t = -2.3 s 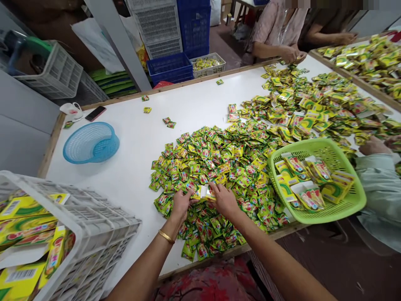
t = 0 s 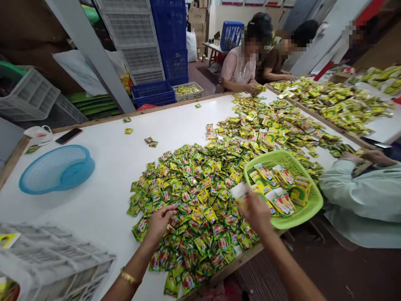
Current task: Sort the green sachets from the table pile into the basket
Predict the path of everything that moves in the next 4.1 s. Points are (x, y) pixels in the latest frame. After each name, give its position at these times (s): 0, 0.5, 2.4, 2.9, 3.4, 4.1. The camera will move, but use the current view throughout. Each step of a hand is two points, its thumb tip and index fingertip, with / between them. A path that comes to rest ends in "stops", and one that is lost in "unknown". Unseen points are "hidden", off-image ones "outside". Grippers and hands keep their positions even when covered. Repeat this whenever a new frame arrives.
small yellow carton: hidden hidden outside (174, 234) (165, 221) (164, 230)
handful of green sachets: hidden (203, 192) hidden (145, 209) (153, 219) hidden
left hand: (175, 210)/(179, 208) (205, 197)/(205, 196) unknown
right hand: (240, 200)/(247, 185) (220, 209)/(219, 199) outside (179, 244)/(173, 217) (171, 228)/(168, 208) (170, 233)/(163, 213)

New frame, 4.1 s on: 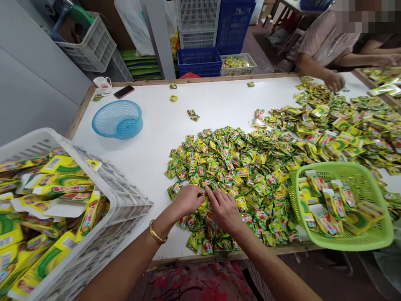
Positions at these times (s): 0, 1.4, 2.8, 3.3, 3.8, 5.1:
small yellow carton: (204, 201) (218, 209) hidden hidden hidden hidden
small yellow carton: hidden hidden (74, 210) (133, 193) (178, 180) (205, 193)
handful of green sachets: hidden hidden hidden hidden (165, 214) (198, 182)
left hand: (202, 196)/(200, 202) (223, 213)/(227, 219) unknown
right hand: (207, 205)/(207, 186) (220, 215)/(222, 197) (68, 226)/(71, 203) unknown

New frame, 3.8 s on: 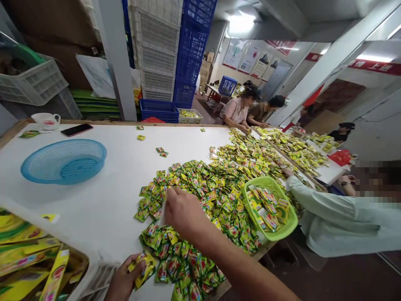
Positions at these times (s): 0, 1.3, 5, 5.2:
green plastic basket: (269, 207) (269, 207) (267, 139) (263, 139)
small yellow carton: (167, 209) (185, 223) hidden hidden
handful of green sachets: (143, 267) (178, 213) hidden hidden
left hand: (148, 256)/(144, 257) (181, 213)/(179, 208) unknown
right hand: (163, 211)/(161, 206) (187, 236)/(185, 215) (259, 144)/(256, 145) (252, 155)/(253, 157)

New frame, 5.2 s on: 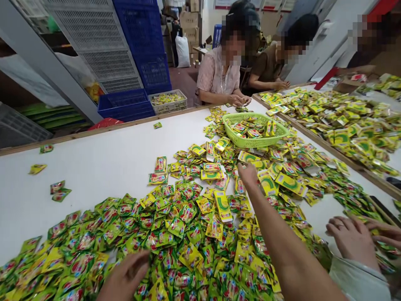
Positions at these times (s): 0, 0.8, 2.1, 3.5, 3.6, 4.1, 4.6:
small yellow carton: hidden (215, 213) outside stops
small yellow carton: hidden (207, 196) outside stops
small yellow carton: (223, 206) (216, 242) hidden outside stops
handful of green sachets: hidden hidden (139, 219) outside outside outside hidden
left hand: (160, 244)/(162, 235) (210, 208)/(204, 184) (149, 224)/(149, 221) outside outside outside outside
right hand: (239, 160)/(242, 162) (217, 197)/(215, 187) outside/(184, 291) outside outside outside outside

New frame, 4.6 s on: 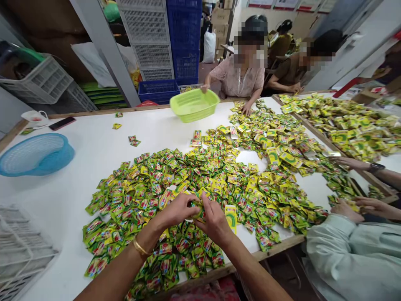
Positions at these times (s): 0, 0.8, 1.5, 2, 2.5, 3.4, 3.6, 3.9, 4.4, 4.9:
small yellow carton: (191, 210) (191, 210) (191, 210) (191, 210) (191, 210) (193, 219) (208, 212) (212, 198) (202, 188) (196, 192)
handful of green sachets: hidden hidden hidden hidden hidden (186, 180) (185, 174) (192, 178) (197, 179) hidden
left hand: (199, 210)/(205, 211) (199, 198)/(200, 198) (191, 202)/(194, 197) unknown
right hand: (196, 216)/(204, 194) (206, 217)/(203, 195) (203, 209)/(200, 193) (206, 206)/(205, 198) (245, 162)/(242, 163) (199, 224)/(190, 208) (210, 220)/(208, 203) (211, 203)/(215, 187) (200, 195)/(207, 178) (197, 200)/(200, 180)

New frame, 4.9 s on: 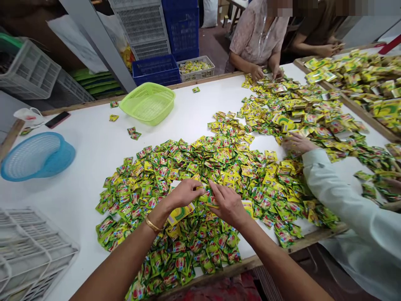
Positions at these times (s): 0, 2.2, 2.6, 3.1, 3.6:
small yellow carton: (190, 186) (190, 186) (191, 195) (233, 197) (220, 196)
left hand: (206, 190)/(198, 197) (170, 187)/(173, 186) (183, 177)/(185, 175) (192, 175)/(191, 177) (193, 180)/(189, 177)
right hand: (208, 202)/(210, 180) (222, 183)/(217, 173) (197, 198)/(188, 190) (231, 204)/(234, 189) (219, 199)/(215, 193)

